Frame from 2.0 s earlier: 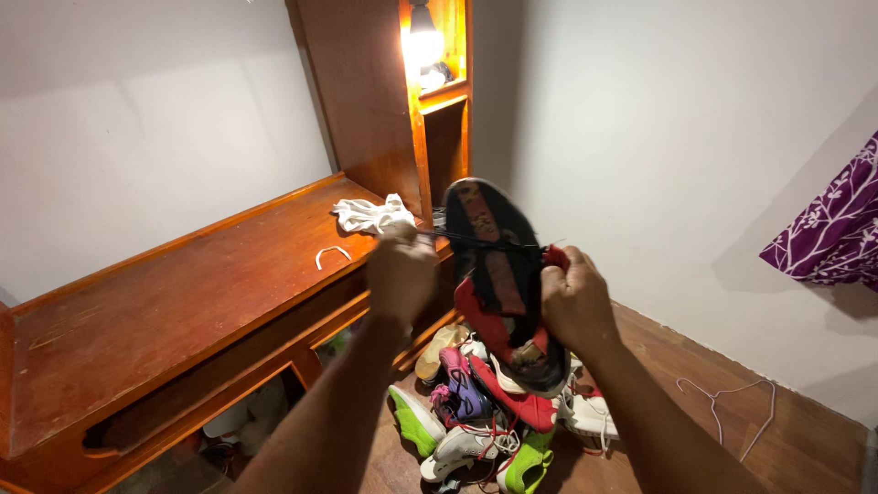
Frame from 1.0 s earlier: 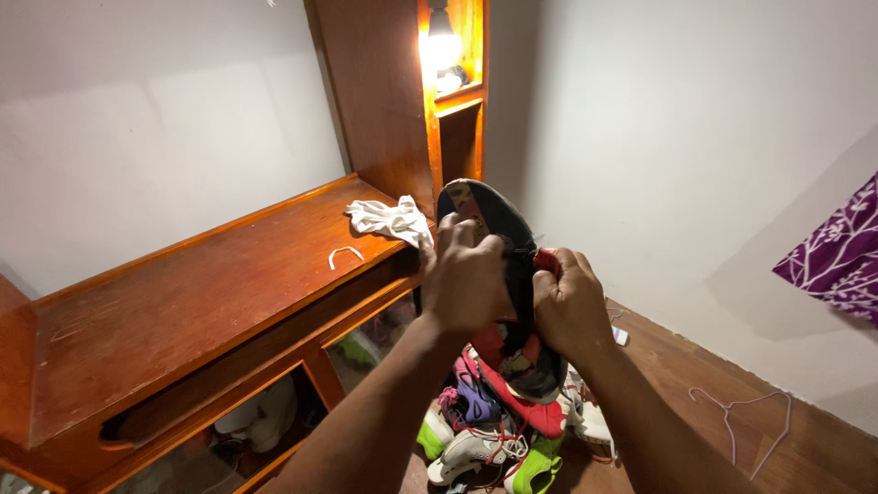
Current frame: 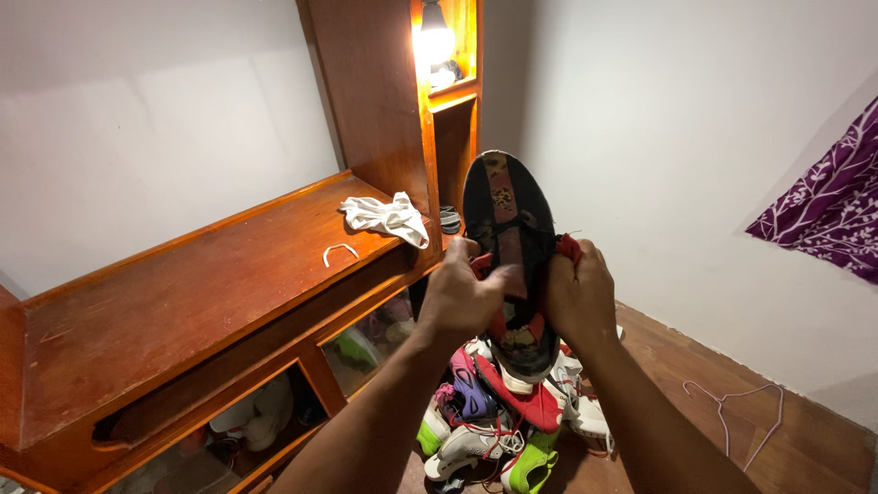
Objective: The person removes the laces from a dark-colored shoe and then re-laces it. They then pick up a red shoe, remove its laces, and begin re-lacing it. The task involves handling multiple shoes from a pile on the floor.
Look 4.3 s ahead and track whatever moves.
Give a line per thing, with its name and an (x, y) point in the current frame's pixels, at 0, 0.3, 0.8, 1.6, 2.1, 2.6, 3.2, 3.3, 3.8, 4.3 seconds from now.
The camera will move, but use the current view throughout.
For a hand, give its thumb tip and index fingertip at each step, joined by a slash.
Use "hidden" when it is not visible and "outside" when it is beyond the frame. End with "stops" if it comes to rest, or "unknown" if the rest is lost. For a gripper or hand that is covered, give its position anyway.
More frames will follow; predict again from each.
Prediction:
black sneaker with red lining: (510, 263) (503, 281) (498, 296) (437, 286) (478, 291) (478, 299) (478, 312) (481, 319) (470, 327) (448, 338)
black shoelace: (508, 226) (497, 239) (501, 248) (564, 288) (475, 257) (517, 312) (518, 307) (513, 304) (466, 288) (463, 287)
left hand: (507, 268)/(475, 249) (466, 259)/(457, 259) (469, 256)/(460, 259) (407, 253)/(400, 263) (456, 260)/(449, 271) (440, 264)/(433, 279) (442, 282)/(436, 297) (445, 284)/(437, 298) (455, 281)/(449, 295) (425, 289)/(423, 303)
right hand: (562, 253)/(560, 259) (521, 263)/(533, 239) (530, 245)/(527, 246) (654, 240)/(655, 233) (483, 273)/(482, 268) (514, 262)/(510, 286) (523, 266)/(522, 283) (523, 272)/(518, 286) (476, 298)/(481, 279) (493, 296)/(487, 305)

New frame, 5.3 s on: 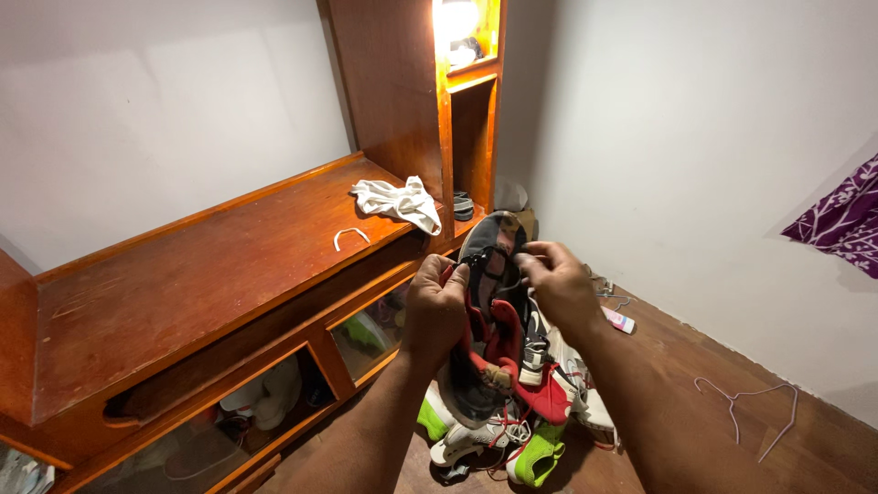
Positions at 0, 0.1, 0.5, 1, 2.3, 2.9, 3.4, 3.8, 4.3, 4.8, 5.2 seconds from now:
black sneaker with red lining: (487, 316) (484, 316) (483, 306) (492, 304) (488, 297) (475, 278) (485, 288) (474, 277) (479, 256) (515, 293) (507, 290)
black shoelace: (499, 257) (499, 258) (488, 261) (491, 251) (465, 249) hidden hidden hidden hidden hidden hidden
left hand: (464, 266)/(464, 278) (462, 263)/(462, 276) (452, 259)/(453, 270) (467, 253)/(468, 265) (452, 259)/(449, 276) (458, 302)/(452, 255) (470, 308)/(473, 277) (465, 293)/(470, 271) (464, 274)/(484, 263) (486, 340)/(457, 274) (479, 330)/(458, 302)
right hand: (523, 260)/(519, 258) (528, 262)/(520, 264) (536, 283)/(532, 271) (519, 276)/(519, 273) (488, 330)/(527, 250) (511, 283)/(508, 271) (513, 277)/(509, 270) (488, 294)/(489, 264) (523, 256)/(514, 252) (577, 229)/(529, 236) (575, 234)/(513, 246)

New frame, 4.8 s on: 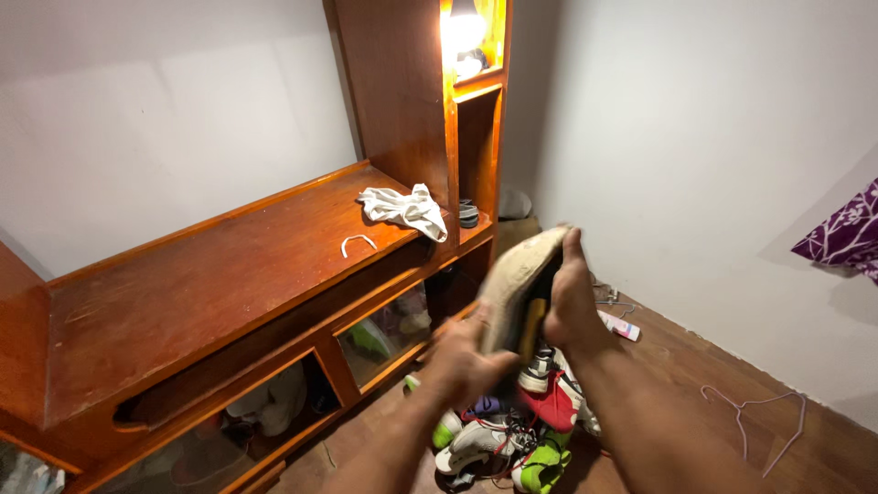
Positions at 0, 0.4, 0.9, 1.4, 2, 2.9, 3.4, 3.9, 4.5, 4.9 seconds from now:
black sneaker with red lining: (521, 299) (514, 297) (420, 229) (464, 255) (464, 266) (471, 302) (487, 315) (484, 303) (468, 310) (470, 316)
left hand: (493, 346)/(464, 280) (485, 336)/(464, 307) (423, 292)/(401, 264) (428, 290)/(447, 275) (445, 279)/(451, 276) (449, 263)/(451, 276) (476, 292)/(462, 294) (479, 292)/(473, 276) (458, 276)/(449, 283) (472, 327)/(479, 303)
right hand: (585, 237)/(536, 243) (582, 241)/(519, 253) (605, 234)/(556, 243) (477, 311)/(490, 252) (501, 267)/(488, 276) (498, 304)/(497, 248) (508, 286)/(492, 289) (504, 283)/(489, 269) (467, 284)/(463, 267) (496, 261)/(481, 273)

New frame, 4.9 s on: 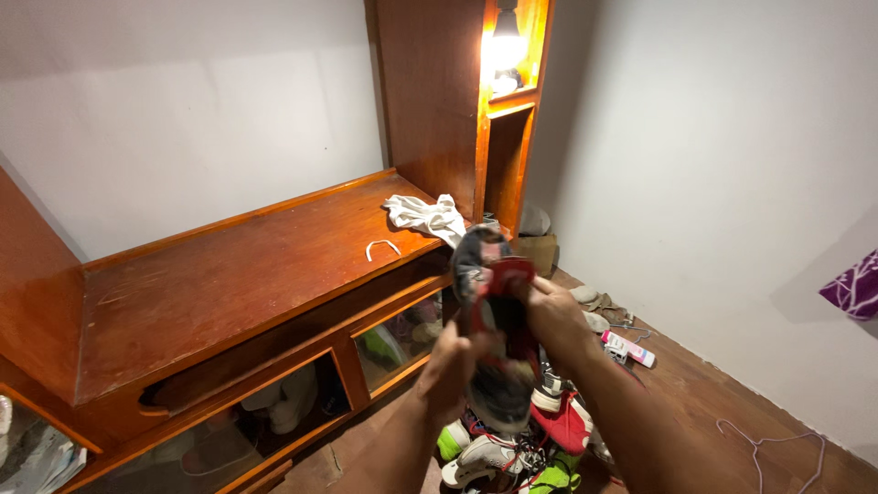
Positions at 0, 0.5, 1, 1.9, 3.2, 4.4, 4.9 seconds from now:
black sneaker with red lining: (494, 327) (419, 293) (497, 268) (524, 315) (374, 256) (357, 250) (357, 250)
left hand: (497, 337)/(503, 315) (441, 294)/(439, 302) (505, 336)/(472, 277) (496, 368)/(469, 309) (353, 278)/(391, 276) (398, 296)/(396, 307) (422, 315)/(419, 321)
right hand: (522, 275)/(506, 286) (576, 250)/(545, 260) (531, 259)/(493, 268) (585, 261)/(535, 258) (525, 279)/(498, 293) (611, 322)/(593, 338) (642, 327)/(628, 339)

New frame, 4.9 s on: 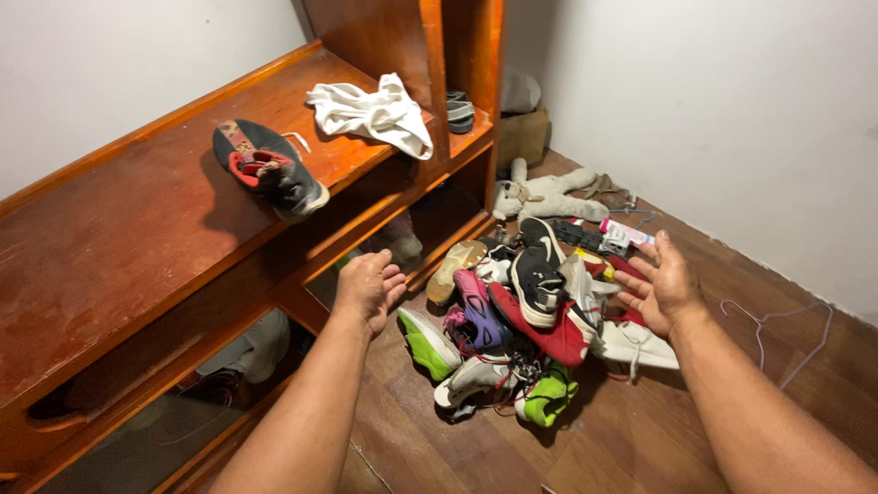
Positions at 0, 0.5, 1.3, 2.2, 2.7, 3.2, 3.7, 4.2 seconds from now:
black sneaker with white sole: (536, 285) (536, 285) (509, 291) (518, 284) (449, 302) (435, 324) (428, 339) (428, 339)
red sneaker with black collar: (545, 329) (545, 329) (545, 329) (545, 329) (545, 329) (533, 342) (499, 318) (430, 325)
red shoelace: hidden hidden hidden hidden (555, 328) (540, 331) (503, 310) (424, 309)
left hand: (386, 251)/(385, 254) (414, 275)/(408, 274) (437, 327)/(426, 313) (484, 333)/(465, 318) (463, 336)/(449, 329) (455, 339)/(431, 343) (516, 365)/(482, 332) (409, 340)/(406, 335)
right hand: (662, 235)/(640, 246) (652, 279)/(643, 287) (510, 329)/(530, 297) (519, 332)/(533, 318) (465, 368)/(467, 345) (557, 355)/(587, 322) (502, 339)/(501, 333) (470, 393)/(467, 379)

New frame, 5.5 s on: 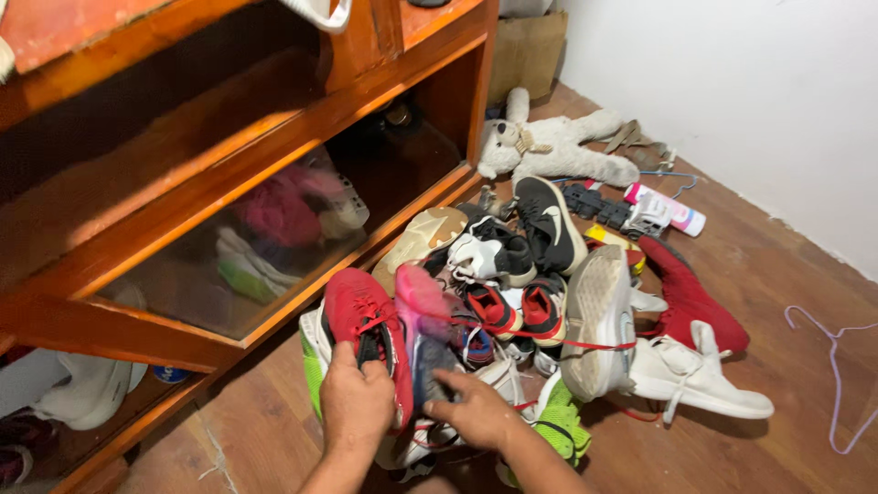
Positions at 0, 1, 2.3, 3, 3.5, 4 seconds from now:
red sneaker with black collar: (366, 333) (430, 404) outside outside outside outside
red shoelace: (373, 317) (449, 487) hidden hidden (713, 236) hidden
left hand: (368, 362)/(360, 360) outside unknown
right hand: (428, 408)/(438, 372) (487, 475)/(468, 475) unknown

